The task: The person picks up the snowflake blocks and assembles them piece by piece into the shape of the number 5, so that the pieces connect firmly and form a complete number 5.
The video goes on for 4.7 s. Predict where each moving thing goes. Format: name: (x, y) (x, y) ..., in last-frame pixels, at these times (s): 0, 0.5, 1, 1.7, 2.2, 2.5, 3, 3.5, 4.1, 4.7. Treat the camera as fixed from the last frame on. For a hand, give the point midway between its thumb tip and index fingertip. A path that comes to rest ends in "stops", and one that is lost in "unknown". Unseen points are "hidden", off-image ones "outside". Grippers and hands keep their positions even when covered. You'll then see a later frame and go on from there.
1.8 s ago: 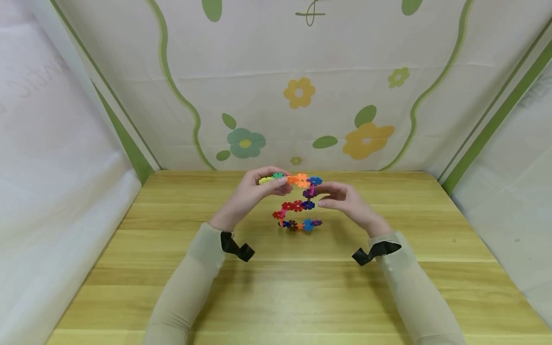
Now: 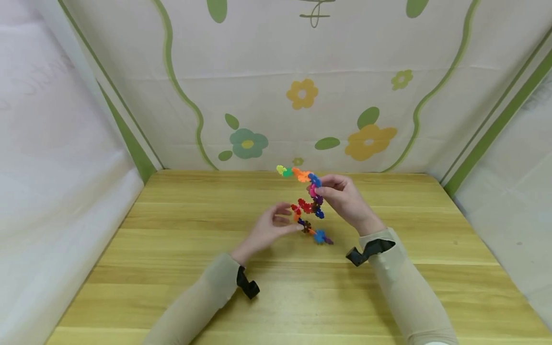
left hand: (296, 214) (305, 217) (311, 220) (321, 226) (300, 212) (295, 197) (290, 189) (283, 186) (283, 184) (285, 192)
right hand: (316, 189) (316, 183) (313, 178) (297, 182) (296, 181) (295, 178) (292, 180) (303, 189) (319, 215) (320, 220)

